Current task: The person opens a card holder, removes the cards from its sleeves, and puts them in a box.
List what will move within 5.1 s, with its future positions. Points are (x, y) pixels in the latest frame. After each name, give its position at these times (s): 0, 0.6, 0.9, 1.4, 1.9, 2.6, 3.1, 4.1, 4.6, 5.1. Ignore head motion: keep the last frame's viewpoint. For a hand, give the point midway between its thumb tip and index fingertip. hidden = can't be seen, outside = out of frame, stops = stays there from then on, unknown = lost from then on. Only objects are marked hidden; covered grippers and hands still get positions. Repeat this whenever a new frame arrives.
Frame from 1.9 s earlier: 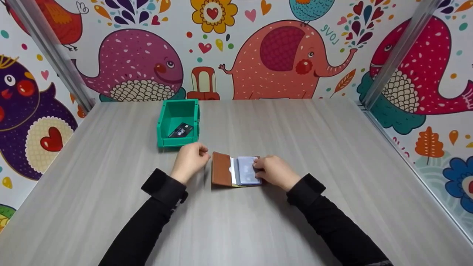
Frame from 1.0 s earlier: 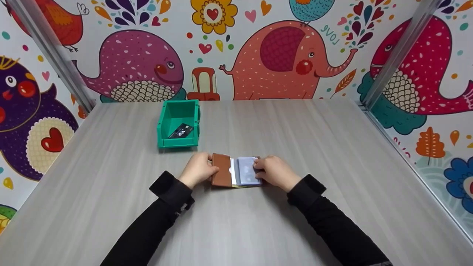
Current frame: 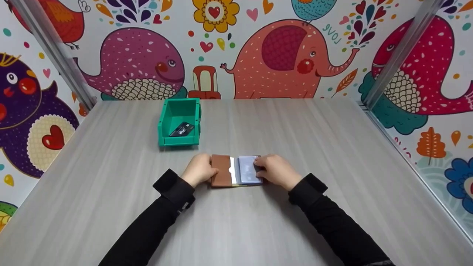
left hand: (215, 173) (215, 173) (215, 173) (214, 174) (214, 173) (214, 173) (212, 166) (236, 182) (233, 179) (233, 179)
right hand: (256, 175) (254, 169) (254, 170) (253, 172) (251, 176) (244, 177) stops

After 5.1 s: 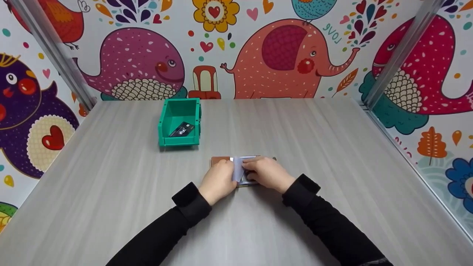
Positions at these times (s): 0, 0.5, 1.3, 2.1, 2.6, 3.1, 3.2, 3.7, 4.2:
left hand: (233, 179) (232, 178) (221, 171) (217, 174) (216, 175) (216, 175) (215, 174) (225, 162) (234, 168)
right hand: (245, 174) (253, 166) (255, 175) stops

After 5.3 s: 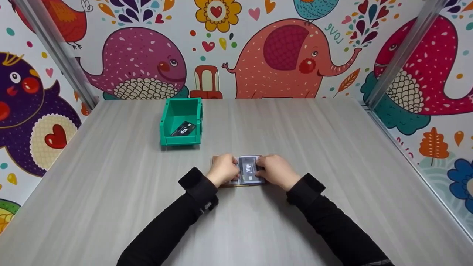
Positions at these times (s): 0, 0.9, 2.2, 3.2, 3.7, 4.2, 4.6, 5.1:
black VIP card: (249, 169) (248, 169) (248, 169) (243, 169) (239, 169) (238, 169) (236, 169) (233, 168)
left hand: (236, 172) (237, 172) (240, 171) (234, 170) (231, 170) (230, 170) (229, 170) (226, 169)

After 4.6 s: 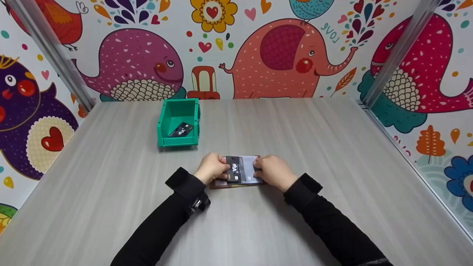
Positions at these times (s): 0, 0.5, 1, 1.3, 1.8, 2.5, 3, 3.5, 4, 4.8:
black VIP card: (234, 169) (231, 169) (226, 167) (222, 164) (201, 151) (184, 135) (179, 125) (178, 124) (178, 123) (185, 128)
left hand: (227, 170) (223, 170) (218, 169) (213, 164) (192, 152) (173, 136) (168, 126) (167, 125) (167, 123) (178, 127)

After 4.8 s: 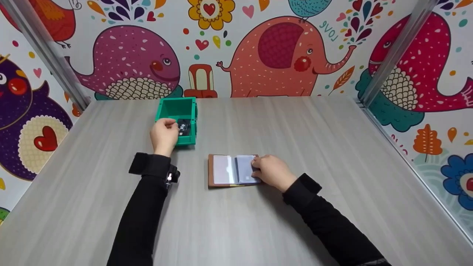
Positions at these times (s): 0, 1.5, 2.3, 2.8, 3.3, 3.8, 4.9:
left hand: (175, 126) (209, 152) (211, 166) (212, 172) stops
right hand: (254, 176) (254, 177) (254, 176) (253, 175) (255, 175) (252, 167) (249, 173)

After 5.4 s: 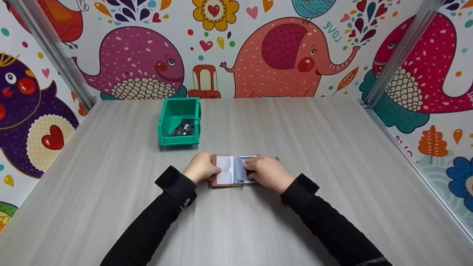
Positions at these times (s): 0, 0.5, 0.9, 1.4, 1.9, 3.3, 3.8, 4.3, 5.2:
left hand: (215, 173) (215, 172) (213, 167) (225, 169) (235, 181) (234, 180) (231, 180) (227, 176) (216, 170)
right hand: (246, 174) (246, 174) (245, 174) (245, 174) (245, 175) (247, 171) (250, 166) (252, 165) (254, 168)

